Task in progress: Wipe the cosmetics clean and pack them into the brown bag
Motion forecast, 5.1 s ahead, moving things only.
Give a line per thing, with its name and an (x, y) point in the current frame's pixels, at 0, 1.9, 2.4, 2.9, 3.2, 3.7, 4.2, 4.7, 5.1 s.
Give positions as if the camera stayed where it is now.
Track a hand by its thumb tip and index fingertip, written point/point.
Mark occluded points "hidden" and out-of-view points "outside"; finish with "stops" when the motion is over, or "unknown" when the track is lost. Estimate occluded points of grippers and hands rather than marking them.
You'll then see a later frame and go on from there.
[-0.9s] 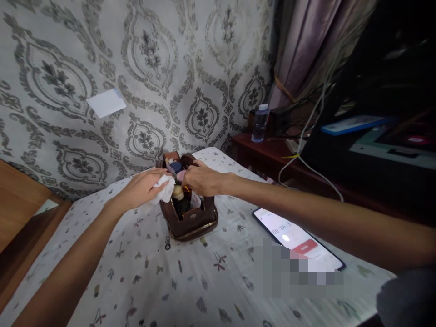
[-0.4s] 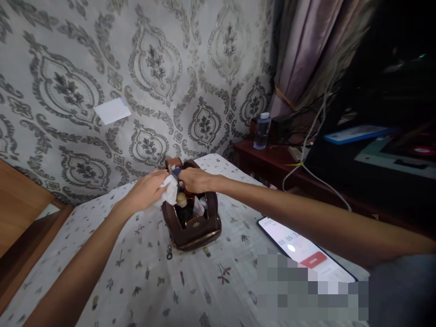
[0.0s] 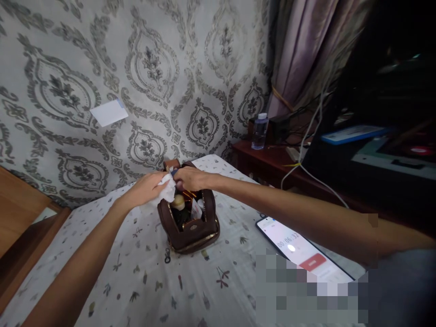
white tissue wipe: (168, 188) (164, 165) (161, 163) (149, 167) (146, 170) (150, 175) (142, 187) (128, 216) (104, 258)
left hand: (170, 180)/(168, 186) (169, 159)/(163, 165) (164, 157)/(160, 162) (146, 159)/(146, 164) (143, 161)/(142, 166) (148, 164)/(146, 172) (137, 179)/(138, 184) (125, 202)/(127, 211) (104, 232)/(98, 250)
right hand: (181, 185)/(178, 188) (169, 169)/(168, 170) unknown

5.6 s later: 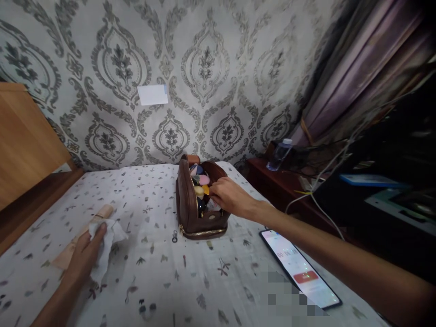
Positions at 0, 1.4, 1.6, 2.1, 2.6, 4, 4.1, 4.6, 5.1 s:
white tissue wipe: hidden (144, 252) (139, 253) (150, 264) (140, 265) hidden hidden (166, 249) (131, 243)
beige cosmetic tube: (80, 241) (134, 251) (129, 253) (137, 255) (140, 254) (144, 252) (145, 253) (141, 256) (145, 254)
right hand: (211, 194)/(212, 200) (161, 269)/(158, 250) (164, 263)/(160, 241) (162, 265)/(157, 238) (164, 267)/(164, 255) (165, 267)/(164, 260) (166, 267)/(163, 259) (165, 267)/(164, 242) (164, 264)/(159, 254)

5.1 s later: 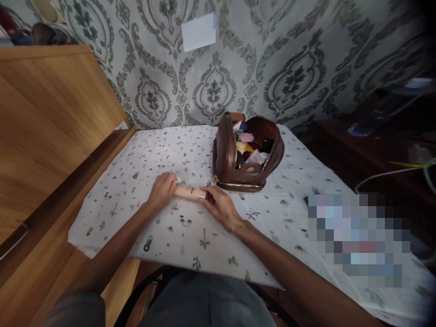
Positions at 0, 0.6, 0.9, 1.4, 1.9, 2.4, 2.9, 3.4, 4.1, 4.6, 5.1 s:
white tissue wipe: (177, 180) hidden hidden hidden hidden (191, 183) (177, 178) (179, 173) (184, 173) (194, 170) (204, 169)
beige cosmetic tube: (187, 192) (187, 190) (186, 191) (185, 185) (192, 187) (191, 185) (194, 187) (195, 185) (199, 182) (195, 173) (195, 167)
left hand: (176, 181)/(178, 183) (174, 187)/(180, 183) (169, 186)/(174, 181) (197, 197)/(205, 189) (179, 182)/(185, 173) (191, 197)/(199, 182) (181, 188)/(187, 174) (179, 188)/(189, 174) (182, 183)/(193, 168) (203, 191)/(212, 175) (188, 159)/(196, 167)
right hand: (202, 199)/(198, 192) (203, 198)/(199, 193) (201, 204)/(198, 196) (202, 195)/(203, 196) (204, 191)/(206, 197) (201, 198)/(204, 194) (203, 197)/(203, 187) (204, 193)/(205, 191) (210, 184)/(211, 192) (211, 183)/(209, 187) (212, 185)/(208, 185)

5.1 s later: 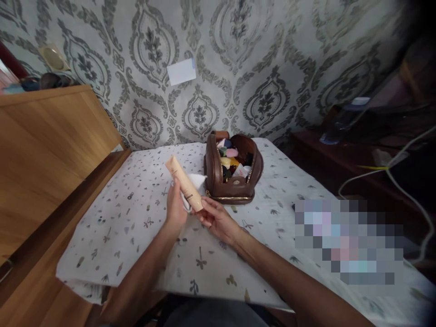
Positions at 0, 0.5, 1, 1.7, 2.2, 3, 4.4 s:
white tissue wipe: (194, 185) (181, 168) (190, 172) (166, 168) (201, 188) (182, 200) (171, 202)
beige cosmetic tube: (185, 184) (182, 188) (187, 185) (185, 193) (184, 190) (182, 192) (191, 195)
left hand: (178, 177)/(187, 184) (173, 166)/(170, 168) (174, 168)/(181, 174) (167, 166)/(164, 168) (207, 199)/(202, 192) (173, 175)/(182, 188) (183, 212)/(181, 196)
right hand: (201, 201)/(199, 201) (194, 213)/(197, 204) (196, 205)/(194, 203) (196, 212)/(196, 200) (197, 207)/(198, 206) (198, 203)/(194, 210) (193, 223)/(189, 210)

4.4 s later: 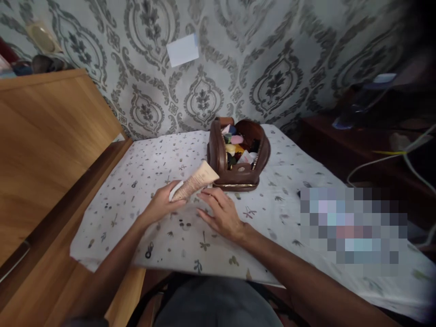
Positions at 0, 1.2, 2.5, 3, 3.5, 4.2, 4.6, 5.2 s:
white tissue wipe: (175, 190) (173, 188) (161, 198) (162, 196) (161, 196) (157, 205) stops
beige cosmetic tube: (195, 183) (185, 208) (187, 198) (186, 203) (187, 197) (185, 200) stops
left hand: (187, 199)/(185, 184) (173, 178)/(163, 197) (161, 176)/(159, 186) (169, 187)/(169, 190) (163, 187)/(167, 175) (167, 191)/(170, 180) (163, 182)/(162, 195) (168, 192)/(172, 186)
right hand: (197, 209)/(193, 197) (193, 221)/(188, 206) (196, 213)/(190, 198) stops

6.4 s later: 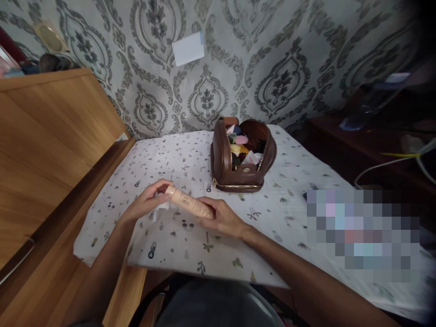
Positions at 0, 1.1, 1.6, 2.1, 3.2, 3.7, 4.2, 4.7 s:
white tissue wipe: (162, 205) (168, 207) (168, 202) (162, 193) hidden (201, 196) hidden hidden
beige cosmetic tube: (189, 203) (199, 205) (195, 201) (188, 186) (205, 200) (207, 175) (254, 152) (254, 148)
left hand: (172, 194)/(173, 191) (175, 190)/(179, 185) (173, 184)/(177, 178) (165, 166)/(168, 164) (198, 215)/(196, 209) (188, 177)/(185, 159) (250, 173)/(257, 164) (252, 166)/(260, 158)
right hand: (198, 220)/(191, 206) (207, 211)/(195, 215) (205, 209)/(200, 212) (212, 206)/(199, 201) (227, 190)/(207, 187) (233, 190)/(235, 190) (267, 144)/(250, 163) (243, 146)/(251, 139)

